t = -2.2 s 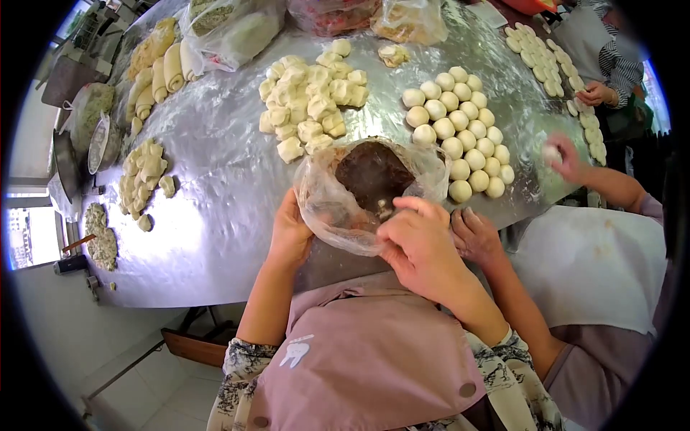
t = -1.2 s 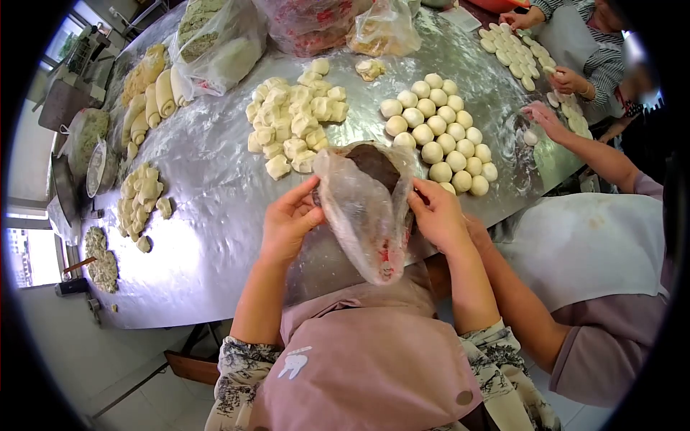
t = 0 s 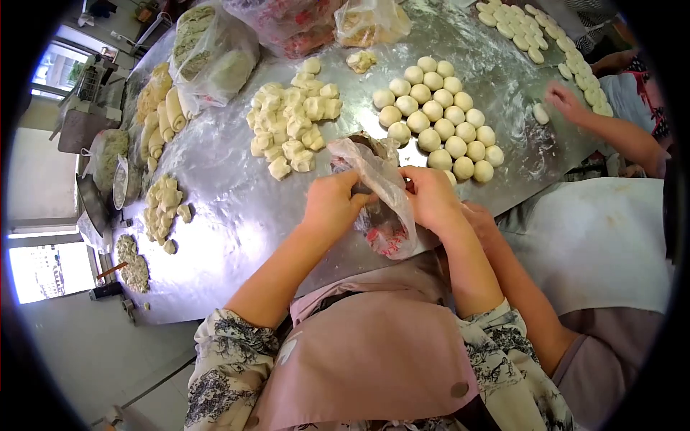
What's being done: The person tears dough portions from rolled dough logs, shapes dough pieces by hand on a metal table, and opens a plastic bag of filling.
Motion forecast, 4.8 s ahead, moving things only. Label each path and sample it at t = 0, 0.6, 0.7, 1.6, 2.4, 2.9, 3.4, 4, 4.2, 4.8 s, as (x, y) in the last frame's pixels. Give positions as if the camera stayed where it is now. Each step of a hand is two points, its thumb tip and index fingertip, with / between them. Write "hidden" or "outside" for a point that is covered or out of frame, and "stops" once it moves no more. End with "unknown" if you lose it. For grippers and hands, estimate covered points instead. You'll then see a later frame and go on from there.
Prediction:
plastic bag of dark filling: (375, 192) (370, 183) (373, 181) (381, 193) (355, 212) (353, 218) (364, 200) (357, 188) (357, 189) (352, 206)
left hand: (365, 196)/(362, 179) (399, 222)/(381, 217) (387, 210)/(380, 209) (367, 224)/(365, 232) (311, 234)/(316, 242) (331, 260)/(333, 259) (344, 239)/(352, 226) (364, 245)/(360, 254) (355, 247)/(359, 245) (323, 263)/(333, 265)
right hand: (397, 190)/(394, 180) (408, 170)/(411, 170) (415, 164)/(415, 169) (401, 230)/(417, 204) (388, 226)/(395, 220) (386, 232)/(393, 222) (394, 235)/(387, 227) (375, 232)/(374, 229) (372, 234)/(376, 232) (370, 228)/(374, 227)

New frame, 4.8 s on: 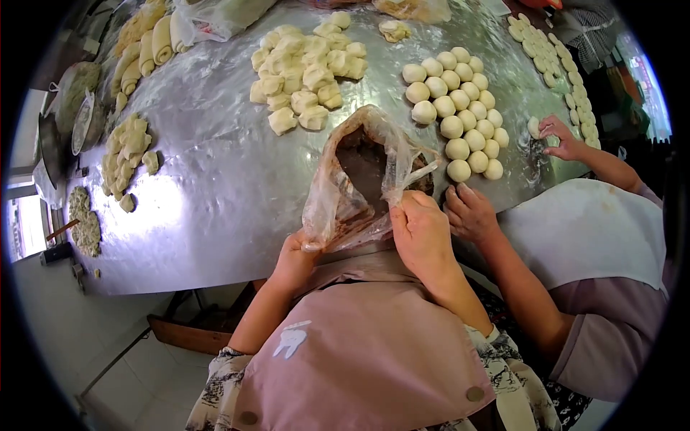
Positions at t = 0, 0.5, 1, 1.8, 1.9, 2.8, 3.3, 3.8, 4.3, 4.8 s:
plastic bag of dark filling: (369, 178) (375, 182) (373, 163) (373, 157) (375, 154) (352, 172) (373, 169) (366, 161) (366, 172) (363, 177)
left hand: (321, 238)/(330, 241) (321, 218)/(339, 202) (356, 205)/(355, 201) (342, 202)/(360, 190) (344, 204)/(361, 193) (295, 233)/(301, 230) (325, 133)/(316, 103) (320, 105)/(317, 104) (300, 173)/(300, 174) (329, 207)/(302, 137)
right hand: (395, 206)/(398, 206) (449, 206)/(428, 206) (392, 202)/(379, 198) (380, 204)/(371, 195) (373, 201)/(365, 189) (382, 180)/(384, 183) (479, 155)/(465, 143) (428, 124)/(447, 126) (428, 187)/(438, 181) (394, 190)/(409, 142)

